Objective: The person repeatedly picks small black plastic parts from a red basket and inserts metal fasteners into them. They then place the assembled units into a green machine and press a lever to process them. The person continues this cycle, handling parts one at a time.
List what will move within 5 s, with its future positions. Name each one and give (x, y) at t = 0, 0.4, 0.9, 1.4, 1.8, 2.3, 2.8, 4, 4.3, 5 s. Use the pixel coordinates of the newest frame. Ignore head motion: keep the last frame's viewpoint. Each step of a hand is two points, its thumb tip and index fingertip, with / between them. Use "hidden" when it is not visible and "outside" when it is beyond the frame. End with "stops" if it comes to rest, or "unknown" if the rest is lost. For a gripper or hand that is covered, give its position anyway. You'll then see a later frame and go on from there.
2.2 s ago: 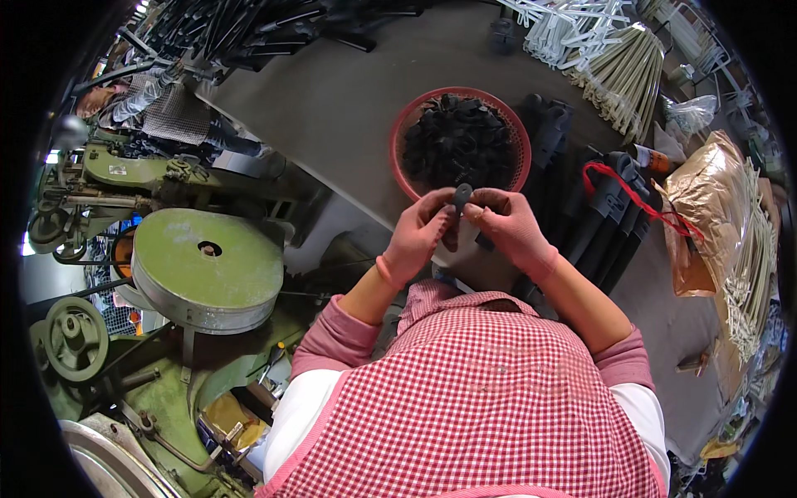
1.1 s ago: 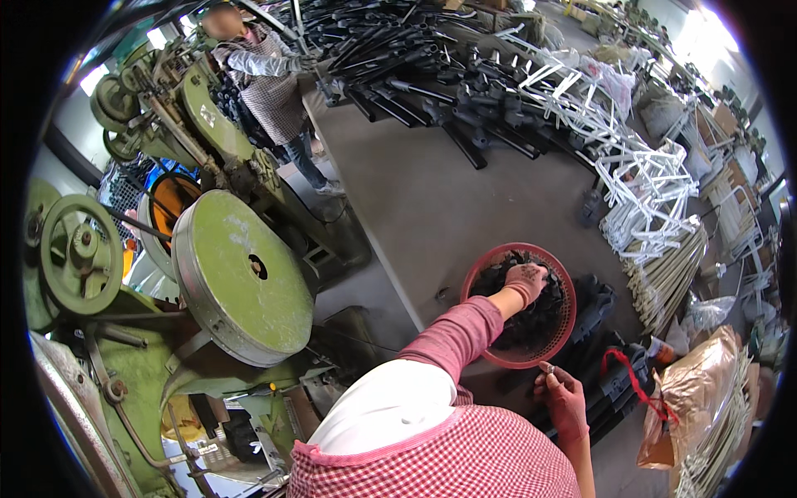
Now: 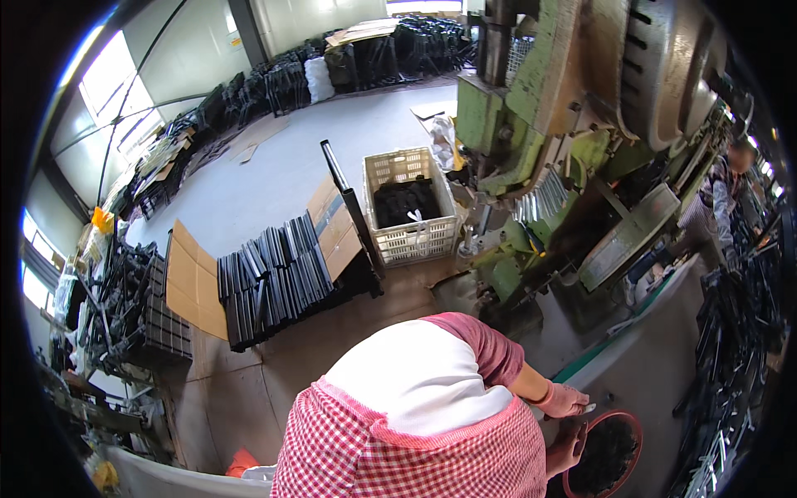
black plastic clip: (588, 407) (511, 197) (583, 343) (620, 416) (607, 412) (600, 386) (584, 399) hidden hidden (618, 437)
small metal spring: (589, 476) (587, 464) (584, 448) (614, 423) (603, 421) hidden hidden hidden hidden hidden
left hand: (583, 415)/(581, 413) (562, 264)/(570, 246) (569, 356)/(571, 356) (612, 411)/(616, 413) (601, 409)/(600, 410) (595, 378)/(597, 383) (581, 398)/(585, 394) (606, 431)/(614, 430) (607, 428)/(610, 428) (611, 440)/(621, 436)
right hand: (581, 427)/(583, 420) (570, 460)/(571, 457) (584, 454)/(585, 450) (610, 427)/(616, 421) (601, 421)/(602, 417) (575, 413)/(591, 396) (565, 456)/(563, 459) (563, 468)/(571, 470) (570, 462)/(573, 460) (564, 445)/(579, 451)

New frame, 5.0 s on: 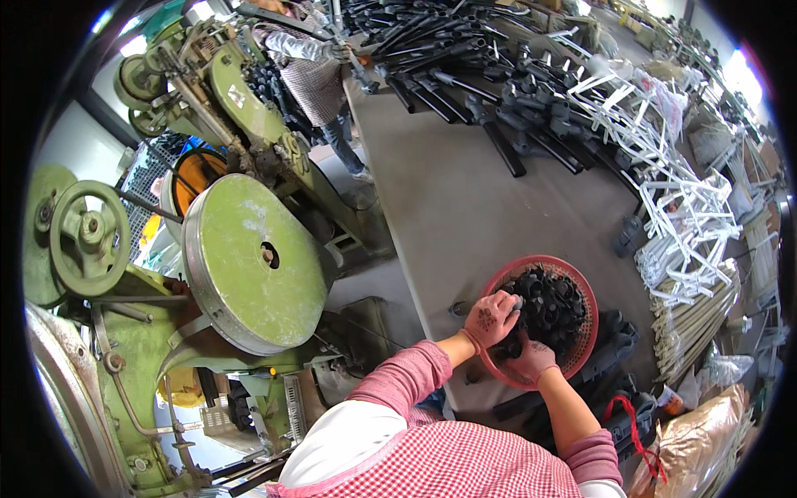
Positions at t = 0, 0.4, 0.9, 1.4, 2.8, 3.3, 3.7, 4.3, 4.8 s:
black plastic clip: (517, 303) (520, 296) (519, 303) (519, 303) hidden hidden hidden (520, 291) (549, 313)
left hand: (517, 313)/(517, 300) (519, 313)/(520, 298) (517, 306)/(518, 299) (519, 306)/(520, 298) (525, 307)/(525, 300) (526, 308)/(526, 300) (523, 305)/(525, 298) (512, 307)/(515, 301) (542, 320)/(545, 313)
right hand: (504, 364)/(521, 332) (514, 370)/(517, 343) (561, 332)/(560, 317) (540, 356)/(553, 340) (567, 343)/(561, 341) (546, 358)/(560, 316) (554, 341)/(556, 336) (587, 323)/(582, 313) (586, 324)/(582, 310)

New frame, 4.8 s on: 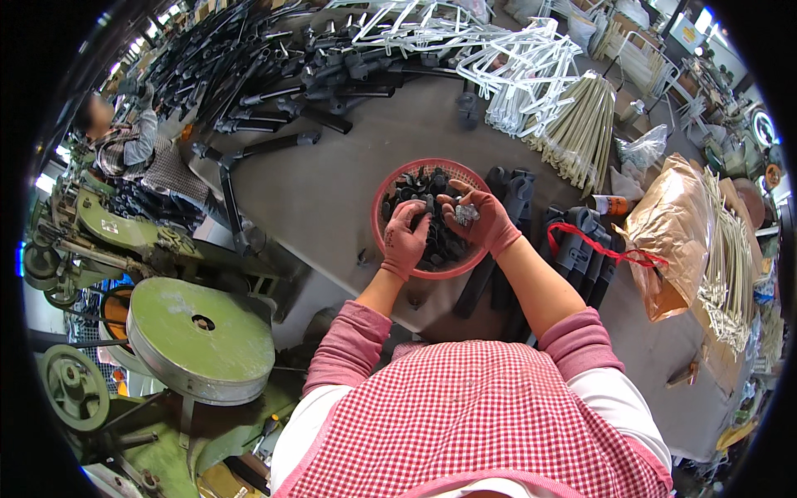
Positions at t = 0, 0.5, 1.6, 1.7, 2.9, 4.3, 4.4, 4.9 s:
black plastic clip: (427, 205) (428, 197) (436, 214) (435, 214) (435, 230) (386, 273) stops
black plastic clip: hidden hidden hidden hidden hidden hidden (461, 233) (475, 242)
handful of metal springs: (466, 213) (461, 213) hidden hidden hidden (510, 286) (513, 279) (491, 257)
left hand: (426, 215)/(424, 208) (425, 208)/(427, 200) (445, 225)/(439, 220) (445, 224)/(440, 220) (435, 245)/(437, 234) (454, 250)/(450, 246) (457, 246)/(456, 235) (472, 267)/(472, 248)
right hand: (464, 192)/(453, 185) (455, 193)/(446, 195) (449, 219)/(444, 220) (449, 221)/(445, 220) (458, 242)/(448, 238) (514, 265)/(504, 270) (518, 261)/(503, 261) (487, 261)/(478, 242)

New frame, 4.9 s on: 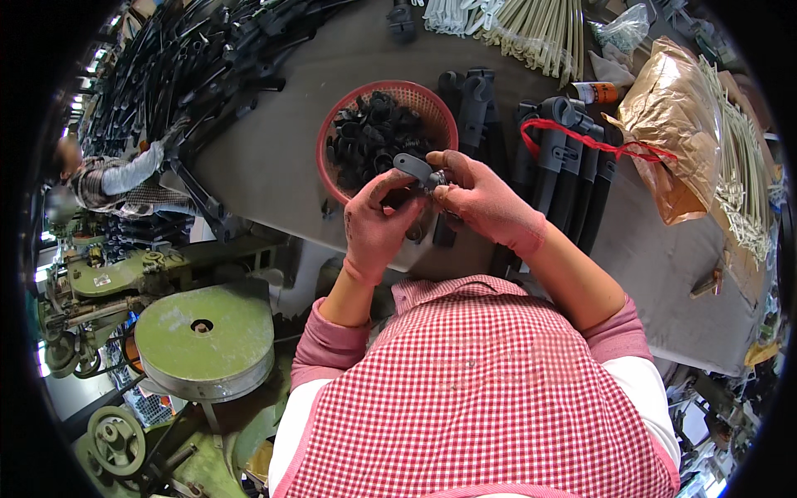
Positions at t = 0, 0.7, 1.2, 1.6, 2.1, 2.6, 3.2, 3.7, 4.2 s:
black plastic clip: (413, 168) (381, 160) (372, 158) (383, 158) (388, 167) (396, 239) (417, 220) stops
black plastic clip: hidden hidden hidden hidden hidden hidden hidden (369, 134) (382, 164)
handful of metal springs: (440, 181) (436, 179) (433, 177) (428, 189) (436, 182) (425, 240) (474, 187) (478, 185) hidden
left hand: (420, 197)/(414, 175) (393, 189)/(386, 168) (385, 182)/(378, 162) (380, 180)/(381, 164) (386, 185)/(386, 169) (391, 248)/(397, 241) (381, 167)/(386, 158) (377, 141)/(380, 134) (403, 175)/(408, 166)
right hand: (432, 187)/(422, 165) (417, 180)/(414, 184) (413, 177)/(409, 172) (405, 194)/(398, 175) (412, 183)/(409, 175) (408, 247)/(409, 247) (477, 161)/(460, 162) (466, 150)/(454, 149) (424, 185)/(417, 180)

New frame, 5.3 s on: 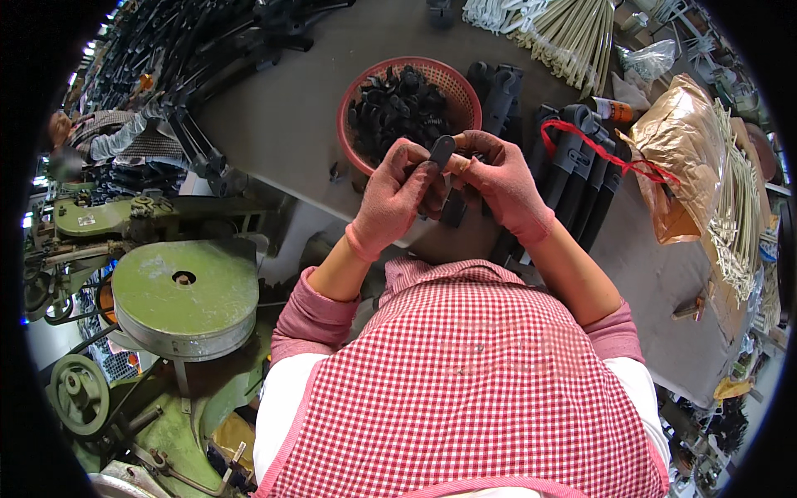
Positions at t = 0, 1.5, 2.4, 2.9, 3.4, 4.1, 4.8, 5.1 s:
black plastic clip: (441, 153) (425, 207) stops
black plastic clip: hidden hidden (447, 108) (398, 216) (403, 210) stops
black plastic clip: hidden hidden hidden hidden hidden hidden (398, 103) (424, 101)
handful of metal springs: hidden hidden hidden hidden (490, 188) (499, 209) (477, 168) (474, 145)
left hand: (430, 165)/(432, 169) (419, 111)/(422, 107) (434, 114)/(441, 112) (393, 226)/(391, 217) (367, 164)/(365, 156) (387, 104)/(384, 106) (402, 101)/(406, 104) (425, 110)/(430, 113)
right hand: (450, 153)/(443, 149) (436, 184)/(445, 193) (461, 125)/(458, 116) (460, 203)/(446, 198) (493, 169)/(483, 162) (490, 208)/(483, 194) (467, 145)/(457, 141) (455, 113)/(446, 115)

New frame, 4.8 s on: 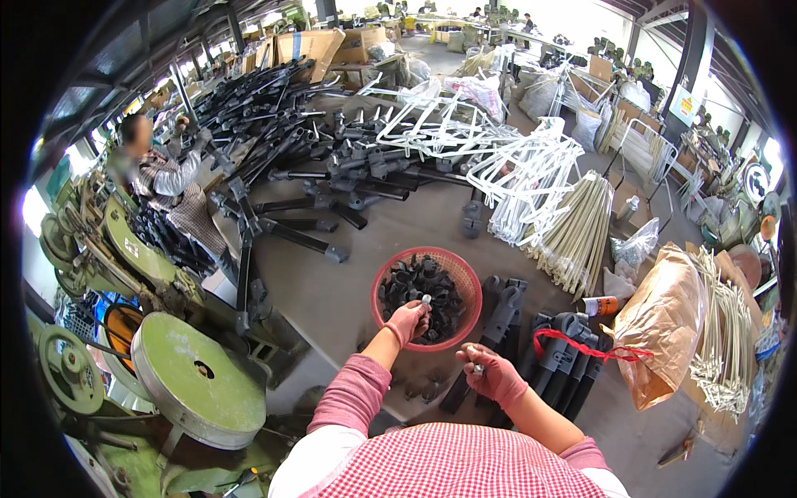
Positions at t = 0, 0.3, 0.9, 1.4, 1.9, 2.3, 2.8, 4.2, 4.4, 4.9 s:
black plastic clip: (425, 303) (446, 310) (451, 334) (452, 331) (442, 329) (448, 332) (449, 350) (400, 374) (400, 374) hidden
black plastic clip: hidden hidden hidden hidden hidden hidden hidden hidden (413, 307) (443, 337)
handful of metal springs: (477, 369) (478, 352) hidden hidden (493, 360) (480, 380) (480, 383) hidden (479, 373) (483, 383)
left hand: (428, 303)/(430, 306) (446, 319)/(449, 321) (450, 347)/(457, 345) (460, 344)/(461, 346) (447, 341)/(454, 341) (451, 344)/(461, 344) (441, 360)/(445, 362) (411, 319)/(411, 320) (415, 308)/(420, 303) (454, 355)/(458, 345)
right hand: (472, 351)/(466, 347) (468, 327)/(461, 327) (458, 357)/(458, 356) (468, 347)/(465, 346) (491, 338)/(488, 335) (467, 352)/(464, 348) (469, 355)/(463, 351) (456, 367)/(457, 370) (476, 360)/(468, 357) (471, 355)/(461, 352)

